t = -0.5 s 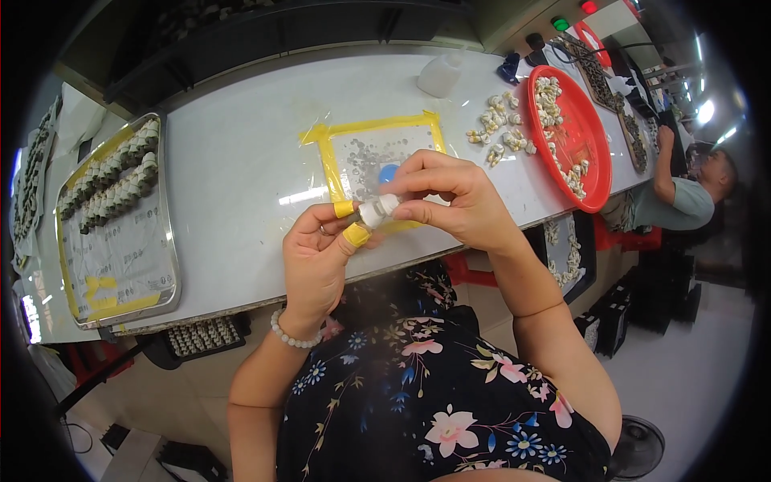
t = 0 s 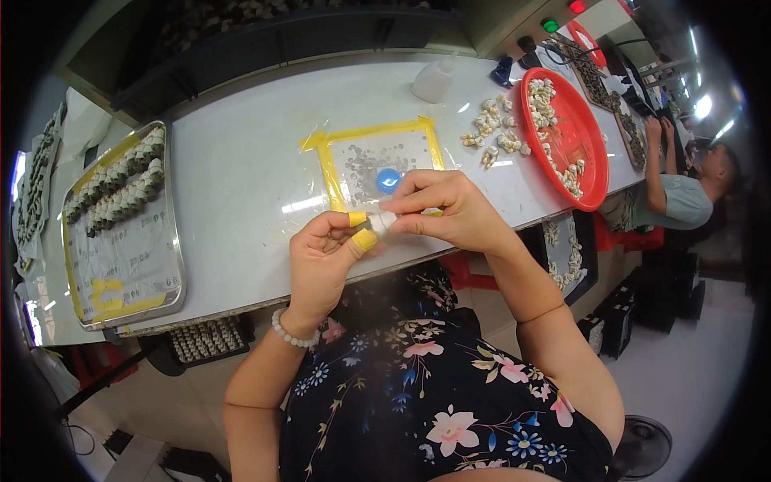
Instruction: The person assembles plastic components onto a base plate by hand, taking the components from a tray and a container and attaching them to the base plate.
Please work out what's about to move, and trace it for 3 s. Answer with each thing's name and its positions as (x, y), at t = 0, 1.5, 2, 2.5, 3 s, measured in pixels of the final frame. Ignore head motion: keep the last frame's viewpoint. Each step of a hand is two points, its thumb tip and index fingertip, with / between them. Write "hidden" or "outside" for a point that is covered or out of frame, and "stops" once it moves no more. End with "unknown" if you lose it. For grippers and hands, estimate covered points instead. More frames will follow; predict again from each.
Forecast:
small white figurine with dark base: (381, 223) (81, 230) stops
translucent plastic glue bottle: (432, 81) (455, 184) (452, 183) (453, 183) (415, 89)
left hand: (365, 236)/(362, 220) (83, 240)/(80, 230) (98, 246)/(78, 225) (264, 247)/(249, 205) (264, 241)/(248, 204)
right hand: (399, 230)/(386, 210) (447, 194)/(450, 176) (445, 194)/(451, 176) (443, 197)/(450, 174) (409, 98)/(413, 79)

